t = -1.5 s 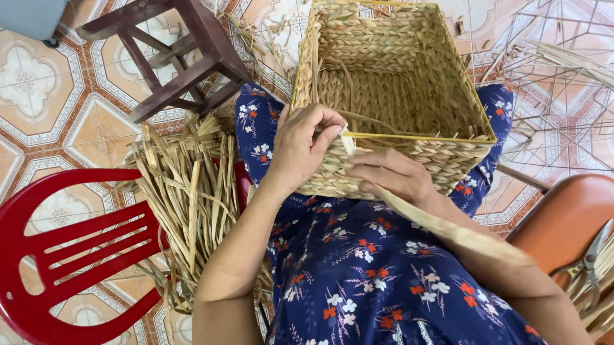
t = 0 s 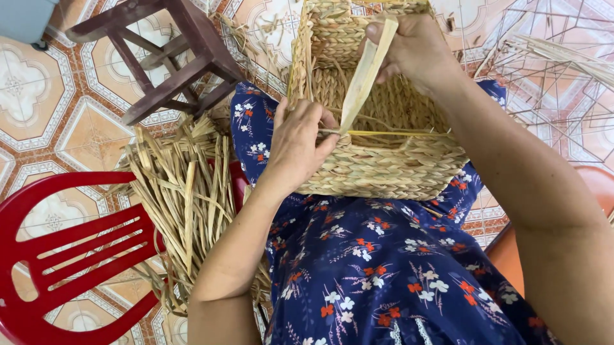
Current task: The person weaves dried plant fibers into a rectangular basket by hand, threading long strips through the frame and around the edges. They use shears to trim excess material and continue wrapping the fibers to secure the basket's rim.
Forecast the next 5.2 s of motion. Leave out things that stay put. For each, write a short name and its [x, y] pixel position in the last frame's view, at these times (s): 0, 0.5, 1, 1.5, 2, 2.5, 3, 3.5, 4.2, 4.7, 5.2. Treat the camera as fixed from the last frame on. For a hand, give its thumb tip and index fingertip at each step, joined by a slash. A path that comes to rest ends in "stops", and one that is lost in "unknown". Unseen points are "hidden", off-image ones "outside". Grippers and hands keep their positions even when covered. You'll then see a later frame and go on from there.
rectangular woven basket: [379, 96] [375, 98] [376, 108] [383, 103] [386, 100] [388, 100] [396, 103] [387, 100] stops
long flat dried fiber strip: [372, 65] [364, 64] [359, 79] [361, 99] [400, 229] [466, 210] [505, 179] [409, 83] [425, 150] [399, 98] [422, 152]
left hand: [338, 137]/[329, 125] [336, 143]/[330, 123] [333, 130]/[330, 130] [339, 128]/[336, 138] [344, 129]/[330, 135] [343, 137]/[349, 125] [342, 136]/[361, 134] [363, 124]/[350, 122] [369, 147]/[363, 133] [380, 120]/[362, 125] [374, 151]/[377, 134]
right hand: [370, 27]/[366, 42] [352, 42]/[355, 59] [352, 88]/[358, 95] [350, 154]/[353, 141] [514, 325]/[505, 328] [394, 169]/[383, 162] [465, 168]/[441, 169] [431, 129]/[420, 124] [462, 159]/[446, 162] [386, 161]/[386, 136] [456, 161]/[442, 173]

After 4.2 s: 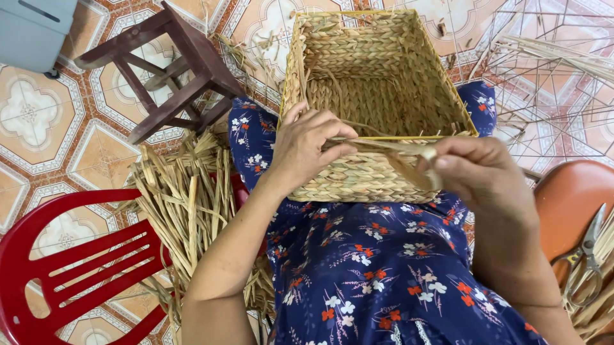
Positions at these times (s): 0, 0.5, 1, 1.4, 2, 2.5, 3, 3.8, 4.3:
long flat dried fiber strip: [408, 151] [382, 102] [407, 152] [396, 98] [402, 150] [424, 93] [381, 155] [442, 86] [457, 94]
left hand: [355, 151]/[348, 138] [364, 124]/[349, 131] [360, 155]/[361, 138] [371, 130]/[356, 122] [367, 156]/[370, 137] [378, 127]/[366, 125] [375, 134]/[369, 142] [374, 143]/[389, 132] [387, 134]/[380, 132]
right hand: [443, 157]/[429, 161] [374, 164]/[374, 140] [442, 159]/[429, 172] [411, 161]/[397, 153] [435, 157]/[425, 170] [442, 147]/[422, 149] [380, 168]/[380, 165] [502, 107]/[460, 95] [433, 136]/[424, 128]

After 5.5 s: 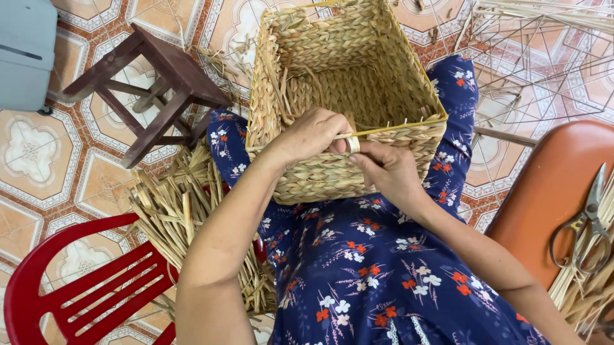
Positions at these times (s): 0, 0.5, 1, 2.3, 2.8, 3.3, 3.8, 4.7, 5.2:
long flat dried fiber strip: [353, 145] [425, 107] [369, 139] [367, 146] [401, 186] [384, 99] [371, 139] [409, 178] [392, 86]
left hand: [341, 122]/[348, 139] [356, 143]/[356, 123] [364, 140]/[352, 142] [362, 137]/[366, 124] [353, 140]/[349, 130] [362, 140]/[369, 123] [364, 135]/[363, 122] [363, 146]/[373, 130] [375, 120]/[368, 122]
right hand: [351, 160]/[348, 151] [450, 106]/[431, 119] [396, 138]/[381, 135] [365, 163]/[371, 145] [390, 165]/[386, 171] [404, 100]/[379, 94] [398, 150]/[388, 140] [402, 150]/[400, 156] [402, 86]/[384, 72]

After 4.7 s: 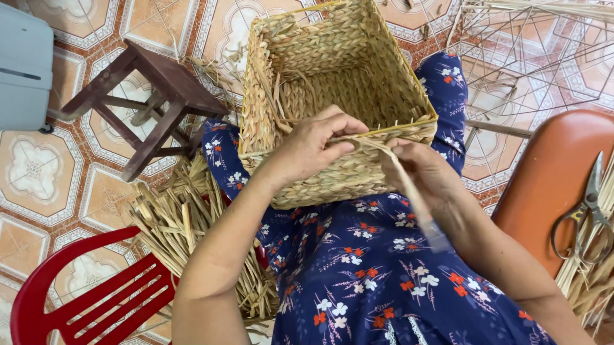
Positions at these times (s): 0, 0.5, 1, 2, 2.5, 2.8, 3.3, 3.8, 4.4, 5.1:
rectangular woven basket: [332, 102] [329, 101] [328, 102] [320, 102] stops
long flat dried fiber strip: [403, 177] [380, 87] [370, 91] [351, 104] [352, 125] [382, 165] [359, 75] [355, 85] [359, 111] [364, 112]
left hand: [354, 148]/[363, 131] [365, 121]/[358, 124] [366, 140]/[352, 131] [351, 127]/[344, 128] [350, 121]/[334, 111] [352, 142]/[348, 132] [352, 121]/[346, 130] [352, 127]/[353, 122] [365, 135]/[353, 115] [357, 123]/[347, 133]
right hand: [395, 149]/[393, 155] [389, 86]/[370, 74] [380, 76]/[371, 77] [364, 106]/[359, 100] [367, 167]/[370, 160] [413, 192]/[421, 189] [377, 63]/[340, 47] [371, 70]/[355, 62] [365, 107]/[360, 97] [376, 117]/[377, 112]

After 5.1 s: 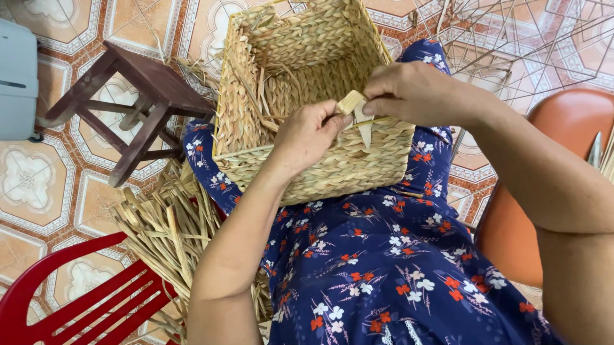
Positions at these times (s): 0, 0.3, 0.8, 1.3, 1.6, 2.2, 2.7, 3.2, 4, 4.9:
long flat dried fiber strip: [357, 107] [354, 112] [392, 142] [350, 81] [355, 88] [357, 112] [355, 110] [361, 116] [381, 134] [365, 107]
left hand: [350, 119]/[340, 129] [349, 116]/[345, 125] [348, 134]/[343, 129] [357, 125]/[347, 130] [358, 125]/[349, 131] [360, 141]/[341, 122] [361, 131]/[340, 120] [363, 124]/[350, 128] [369, 155]/[365, 133] [380, 134]/[369, 120]
right hand: [369, 113]/[370, 107] [369, 142]/[363, 132] [416, 155]/[433, 146] [354, 39]/[358, 33] [361, 80]/[342, 74] [369, 102]/[354, 97] [362, 107]/[350, 101] [388, 106]/[376, 87] [427, 121]/[436, 118] [377, 96]/[368, 90]

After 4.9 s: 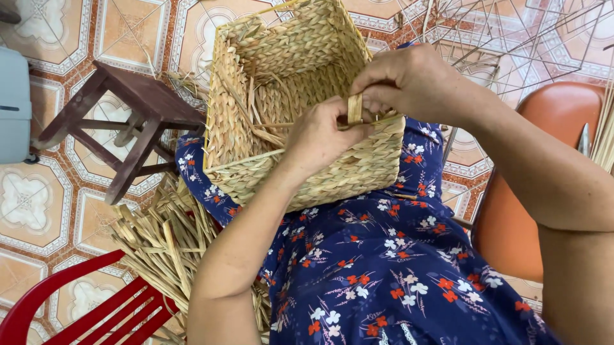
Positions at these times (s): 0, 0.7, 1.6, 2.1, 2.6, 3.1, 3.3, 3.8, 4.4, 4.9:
long flat dried fiber strip: [355, 107] [359, 114] [364, 120] [369, 128] [358, 99] [363, 113] [364, 115] [369, 118] [370, 118] [380, 126]
left hand: [372, 133]/[361, 121] [363, 134]/[354, 124] [358, 120]/[351, 129] [362, 133]/[358, 124] [364, 119]/[354, 120] [368, 136]/[351, 127] [370, 138]/[350, 116] [369, 125]/[354, 123] [369, 116]/[357, 123] [376, 149]/[373, 121]
right hand: [367, 96]/[357, 91] [369, 107]/[365, 101] [378, 136]/[375, 132] [386, 135]/[383, 135] [378, 94]/[352, 86] [370, 105]/[359, 100] [371, 108]/[363, 101] [374, 114]/[366, 111] [375, 133]/[375, 125] [397, 126]/[406, 123]

